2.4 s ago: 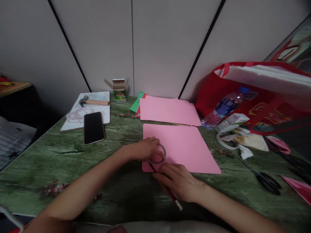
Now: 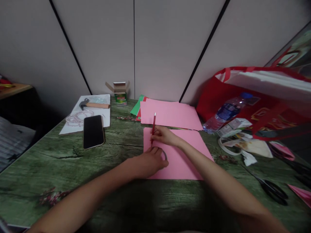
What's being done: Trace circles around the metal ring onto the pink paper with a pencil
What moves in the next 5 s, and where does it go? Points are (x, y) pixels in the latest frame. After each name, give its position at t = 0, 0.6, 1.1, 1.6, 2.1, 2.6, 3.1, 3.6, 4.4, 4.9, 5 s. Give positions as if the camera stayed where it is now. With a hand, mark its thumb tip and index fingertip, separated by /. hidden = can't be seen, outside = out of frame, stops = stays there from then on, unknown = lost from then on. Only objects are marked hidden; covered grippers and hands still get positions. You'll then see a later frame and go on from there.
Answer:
red pencil: (154, 129) (192, 179) (199, 178) (235, 68) (181, 118) (177, 129) (176, 139) (175, 140) (168, 139) (170, 127) (169, 128)
metal ring: (159, 158) (159, 159) (142, 123) (134, 117) (146, 130) (154, 140) stops
pink paper sheet: (179, 153) (179, 153) (179, 153) (194, 86) (174, 104) (169, 113) stops
left hand: (157, 163)/(162, 167) (157, 173)/(168, 151) (146, 119)/(140, 116) (141, 116)/(127, 111) (153, 136)/(139, 118) (156, 151)/(153, 127) (151, 152)/(148, 128) (152, 149)/(155, 138) (151, 152)/(155, 148) (156, 154)/(162, 149) (159, 156)/(163, 150)
right hand: (151, 137)/(152, 134) (183, 183)/(179, 166) (187, 172)/(183, 173) (229, 57)/(224, 61) (182, 114)/(180, 114) (173, 126)/(170, 124) (171, 135)/(167, 133) (171, 136)/(167, 135) (163, 134)/(158, 131) (161, 123)/(158, 123) (160, 124)/(158, 123)

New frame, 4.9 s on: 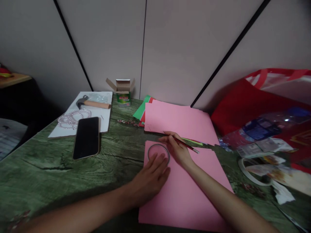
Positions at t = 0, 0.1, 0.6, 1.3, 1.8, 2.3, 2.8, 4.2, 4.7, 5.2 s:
red pencil: (181, 142) (179, 143) (179, 137) (146, 136) (143, 139) (156, 127) (178, 132) (186, 141) (184, 142) (194, 167)
left hand: (161, 176)/(169, 169) (164, 178)/(169, 169) (166, 180)/(168, 168) (166, 182)/(170, 169) (167, 183)/(170, 168) (165, 179)/(170, 166) (159, 174)/(170, 165) (157, 156)/(163, 160) (156, 157)/(162, 159) (157, 161)/(165, 159)
right hand: (170, 136)/(166, 134) (169, 136)/(165, 134) (166, 132)/(160, 132) (143, 146)/(145, 150) (141, 146)/(145, 149) (152, 136)/(154, 140) (168, 139)/(167, 142) (176, 140)/(170, 143) (172, 141)/(167, 147) (180, 161)/(173, 158)

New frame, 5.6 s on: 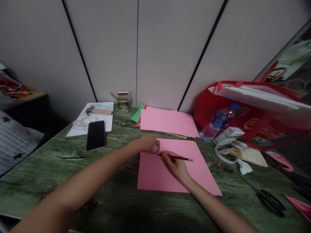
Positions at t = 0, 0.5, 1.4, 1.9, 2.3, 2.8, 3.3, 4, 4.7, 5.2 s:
red pencil: (175, 157) (153, 169) (145, 167) (146, 170) (155, 175) (166, 175) (169, 167) (201, 159) (187, 156) (173, 147)
metal ring: (153, 147) (153, 147) (153, 147) (153, 147) (153, 147) (152, 147) (152, 147) (152, 145) (161, 145) (161, 146)
thin stack of pink paper: (175, 164) (175, 164) (175, 164) (175, 164) (175, 164) (175, 164) (175, 164) (172, 165) (160, 165) (160, 165)
left hand: (150, 151)/(157, 147) (149, 151)/(157, 146) (149, 151)/(157, 146) (149, 152)/(157, 146) (149, 152)/(157, 145) (149, 150)/(157, 145) (149, 151)/(157, 145) (151, 156)/(150, 154) (158, 152)/(163, 152) (159, 156)/(161, 153)
right hand: (163, 154)/(160, 155) (149, 164)/(146, 158) (147, 161)/(143, 153) (147, 163)/(143, 158) (157, 171)/(150, 165) (161, 169)/(159, 167) (164, 163)/(162, 161) (191, 162)/(189, 150) (178, 157)/(176, 148) (165, 154)/(165, 142)

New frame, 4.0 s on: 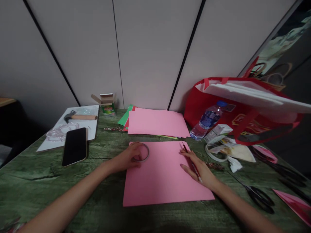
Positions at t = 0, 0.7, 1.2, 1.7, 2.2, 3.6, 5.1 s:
red pencil: (192, 162) (177, 162) (163, 153) (164, 152) (162, 153) (142, 133) (150, 128)
metal ring: (141, 152) (150, 151) stops
thin stack of pink paper: (164, 171) (151, 172) stops
left hand: (139, 165)/(138, 163) (147, 160)/(153, 159) (148, 164)/(150, 160) (149, 161)/(154, 150) (149, 162)/(157, 150) (151, 165)/(160, 153) (152, 166)/(159, 154)
right hand: (182, 167)/(180, 154) (169, 163)/(166, 153) (155, 161)/(155, 148) (155, 159)/(156, 149) (155, 158)/(153, 149) (139, 137)/(138, 138) (146, 131)/(146, 132)

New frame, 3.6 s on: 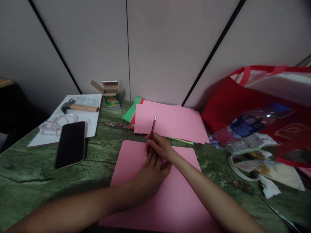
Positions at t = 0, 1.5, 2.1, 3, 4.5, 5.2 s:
red pencil: (151, 135) (161, 128) (187, 141) (195, 170) (152, 192) (158, 199)
left hand: (159, 174)/(171, 161) (160, 175)/(170, 161) (158, 167)/(170, 162) (162, 164)/(164, 162) (161, 168)/(167, 157) (163, 167)/(168, 157)
right hand: (147, 140)/(146, 140) (156, 132)/(155, 133) (178, 142)/(178, 144) (183, 164)/(179, 163) (151, 182)/(148, 179) (158, 191)/(152, 191)

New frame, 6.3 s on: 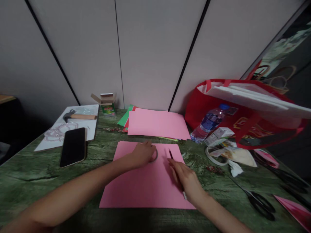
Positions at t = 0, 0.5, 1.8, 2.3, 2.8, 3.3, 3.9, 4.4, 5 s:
red pencil: (178, 175) (191, 172) (195, 166) (180, 129) (161, 134) (158, 136) (156, 136) (164, 130) (183, 134)
metal ring: (150, 153) (152, 151) (169, 153) stops
left hand: (150, 156)/(152, 154) (149, 157)/(151, 158) (177, 166)/(179, 158) (176, 166)/(178, 157) (178, 166)/(179, 157) (177, 168)/(180, 157) (177, 168)/(179, 157) (176, 166)/(177, 159) (173, 162)/(176, 159)
right hand: (173, 169)/(167, 161) (181, 173)/(181, 165) (185, 171)/(186, 157) (177, 129)/(174, 134) (158, 136)/(160, 142) (156, 139)/(159, 144) (154, 139)/(158, 144) (161, 132)/(164, 138) (178, 133)/(178, 140)

